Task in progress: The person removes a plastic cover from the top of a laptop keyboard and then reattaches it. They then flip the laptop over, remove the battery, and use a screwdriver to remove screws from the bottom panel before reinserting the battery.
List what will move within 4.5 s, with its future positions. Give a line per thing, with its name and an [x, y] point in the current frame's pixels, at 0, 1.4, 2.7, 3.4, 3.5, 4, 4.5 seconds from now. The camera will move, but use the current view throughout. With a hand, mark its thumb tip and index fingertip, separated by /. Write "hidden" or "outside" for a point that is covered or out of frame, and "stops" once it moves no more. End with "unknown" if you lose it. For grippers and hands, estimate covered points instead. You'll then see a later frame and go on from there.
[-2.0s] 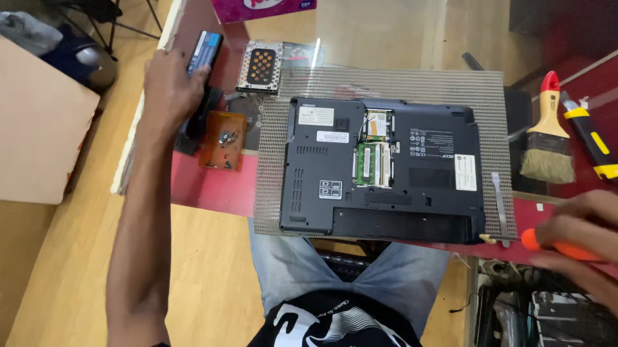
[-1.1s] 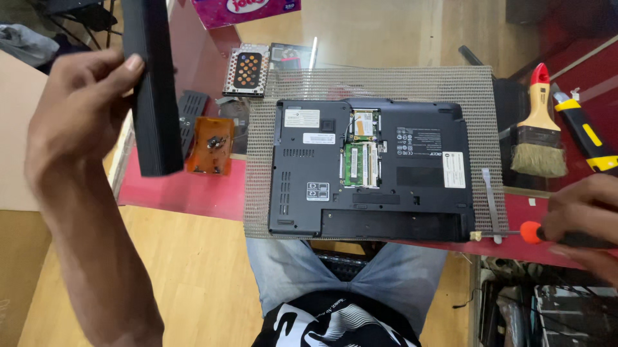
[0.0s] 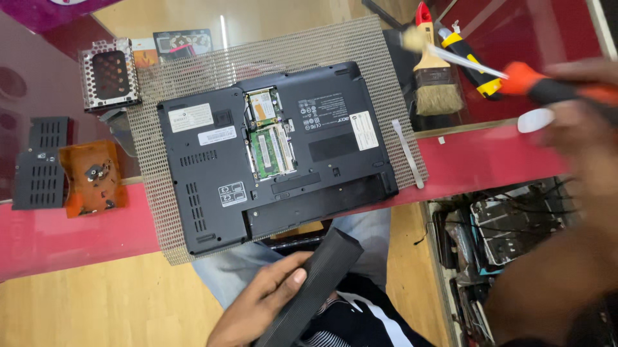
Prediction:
black laptop battery: [309, 289] [364, 265] [329, 236] [322, 229] [322, 232] [325, 235] [325, 221]
orange and black screwdriver: [521, 80] [418, 122] stops
left hand: [308, 276]/[333, 264] [354, 282]/[362, 255] [296, 260]/[289, 305] [290, 250]/[312, 272] [291, 253]/[306, 252] [295, 256]/[323, 275] [287, 239]/[319, 258]
right hand: [540, 135]/[545, 77] [372, 223]/[357, 205] [391, 245]/[403, 204] [383, 236]/[404, 209] [380, 237]/[400, 212] [385, 244]/[403, 217] [383, 229]/[405, 210]

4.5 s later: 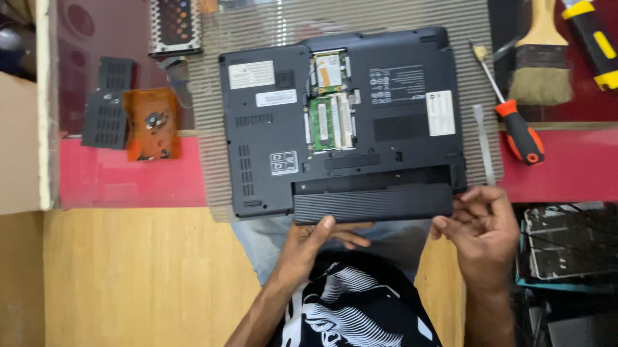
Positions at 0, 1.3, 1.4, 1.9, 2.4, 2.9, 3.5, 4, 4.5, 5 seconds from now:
black laptop battery: [373, 204] [373, 186] stops
orange and black screwdriver: [507, 110] [507, 110] [507, 110] [507, 110] [507, 110] [507, 110] [507, 110] [504, 107] [471, 217] [449, 223]
left hand: [335, 220]/[364, 244] [325, 214]/[300, 162] [323, 214]/[300, 162] [349, 206]/[319, 146] [348, 213]/[319, 151] [129, 153]/[125, 144] [157, 139]/[149, 140] [131, 134]/[120, 127] [317, 228]/[317, 218] [338, 243]/[340, 238]
right hand: [436, 225]/[468, 209] [412, 204]/[443, 150] [411, 199]/[443, 153] [418, 201]/[452, 138] [421, 204]/[452, 145] [434, 183]/[448, 145] [433, 188]/[448, 150] [504, 146]/[529, 124] [532, 228]/[526, 208] [505, 231]/[498, 211]

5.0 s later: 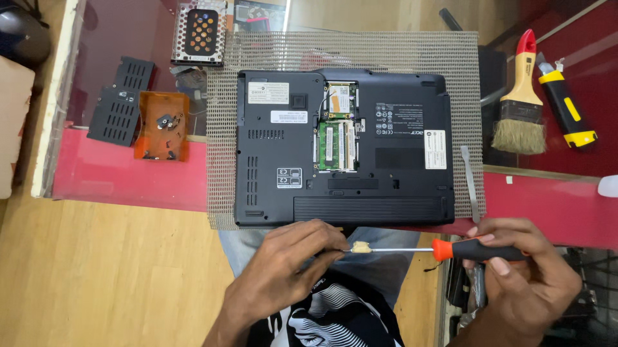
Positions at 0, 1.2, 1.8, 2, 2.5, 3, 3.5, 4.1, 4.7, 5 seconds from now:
orange and black screwdriver: [442, 251] [476, 159] [469, 159] [468, 160] [473, 150] [462, 143] stops
left hand: [343, 258]/[346, 253] [344, 243]/[316, 164] [340, 233]/[322, 163] [342, 231]/[323, 163] [345, 232]/[330, 163] [339, 230]/[327, 164] stops
right hand: [495, 261]/[488, 243] [488, 189]/[501, 191] [481, 186]/[495, 187] [482, 187]/[496, 185] [471, 178]/[481, 179] [611, 295]/[612, 289] [530, 305]/[532, 291] [463, 187]/[472, 169] [452, 208]/[466, 197] [456, 291]/[472, 277]

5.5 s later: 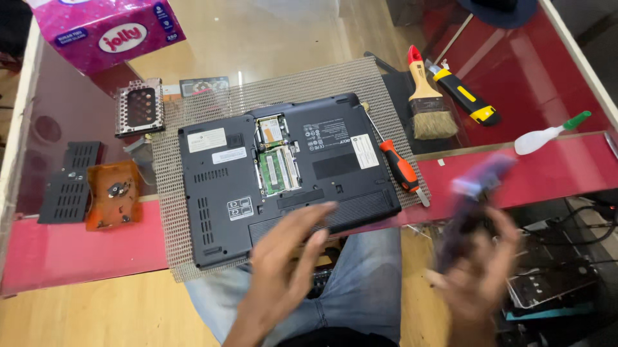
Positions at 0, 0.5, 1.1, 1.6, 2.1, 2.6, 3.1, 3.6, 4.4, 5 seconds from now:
blue smartphone: [471, 212] [320, 166] [324, 168] [391, 177] [434, 232] hidden hidden hidden hidden hidden
left hand: [324, 239]/[334, 213] [290, 177]/[320, 176] [297, 181]/[300, 212] [312, 190]/[327, 170] [315, 199]/[328, 186] [217, 229]/[225, 213] [215, 234]/[221, 218] [383, 280]/[383, 278] [287, 254]/[253, 209] [107, 232]/[99, 227]
right hand: [492, 228]/[489, 222] [333, 219]/[354, 162] [309, 225]/[354, 165] [396, 220]/[427, 185] [417, 239]/[442, 239] [324, 216]/[340, 209] [348, 263]/[357, 256] [394, 258]/[397, 255] [401, 168]/[395, 151] [401, 171]/[393, 157]

